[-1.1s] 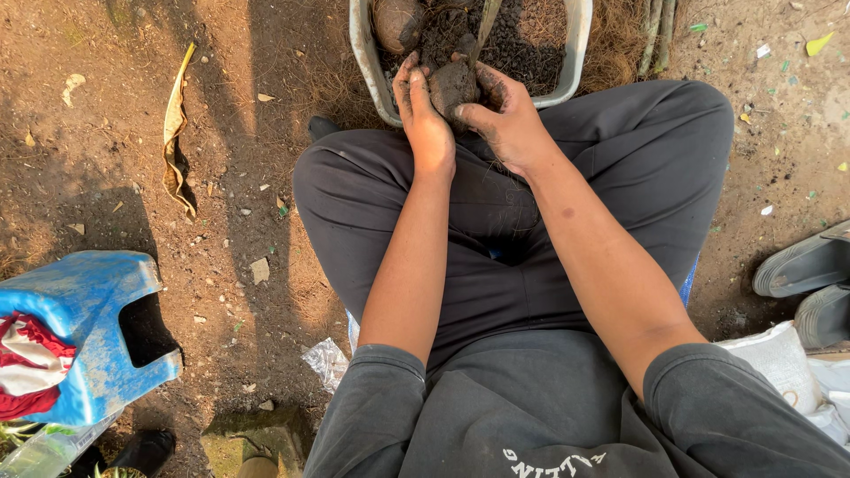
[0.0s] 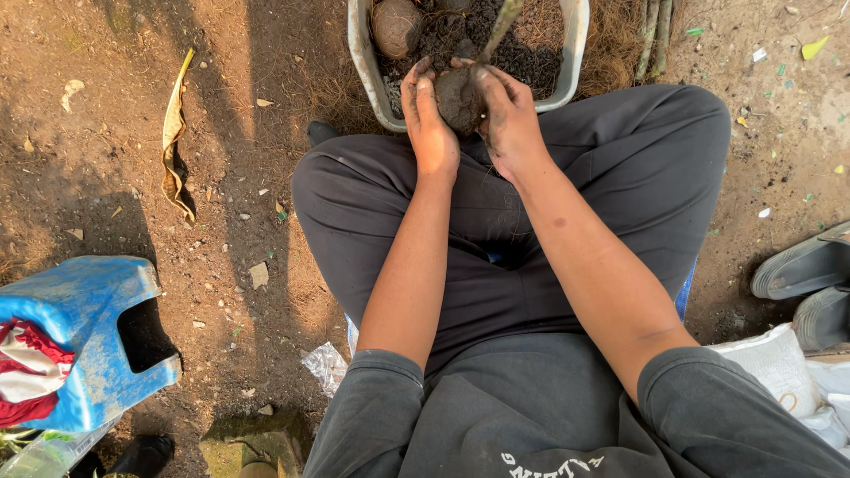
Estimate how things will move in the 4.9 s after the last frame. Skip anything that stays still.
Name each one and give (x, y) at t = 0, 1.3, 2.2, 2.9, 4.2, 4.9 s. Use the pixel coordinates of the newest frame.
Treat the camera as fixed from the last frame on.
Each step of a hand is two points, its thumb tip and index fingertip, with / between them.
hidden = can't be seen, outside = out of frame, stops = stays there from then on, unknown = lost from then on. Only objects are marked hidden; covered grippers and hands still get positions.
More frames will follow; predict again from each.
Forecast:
soil ball with plant cutting: (458, 97) (457, 92) (461, 119) (451, 121) (472, 107) (474, 111)
left hand: (420, 82)/(425, 62) (410, 98)/(408, 58) (385, 98)/(412, 65) (361, 100)/(415, 54) (377, 101)/(436, 54) (374, 103)/(423, 50)
right hand: (473, 78)/(456, 68) (480, 70)/(468, 63) (462, 90)/(460, 84) (440, 102)/(446, 98) (442, 114)/(458, 82) (447, 119)/(482, 72)

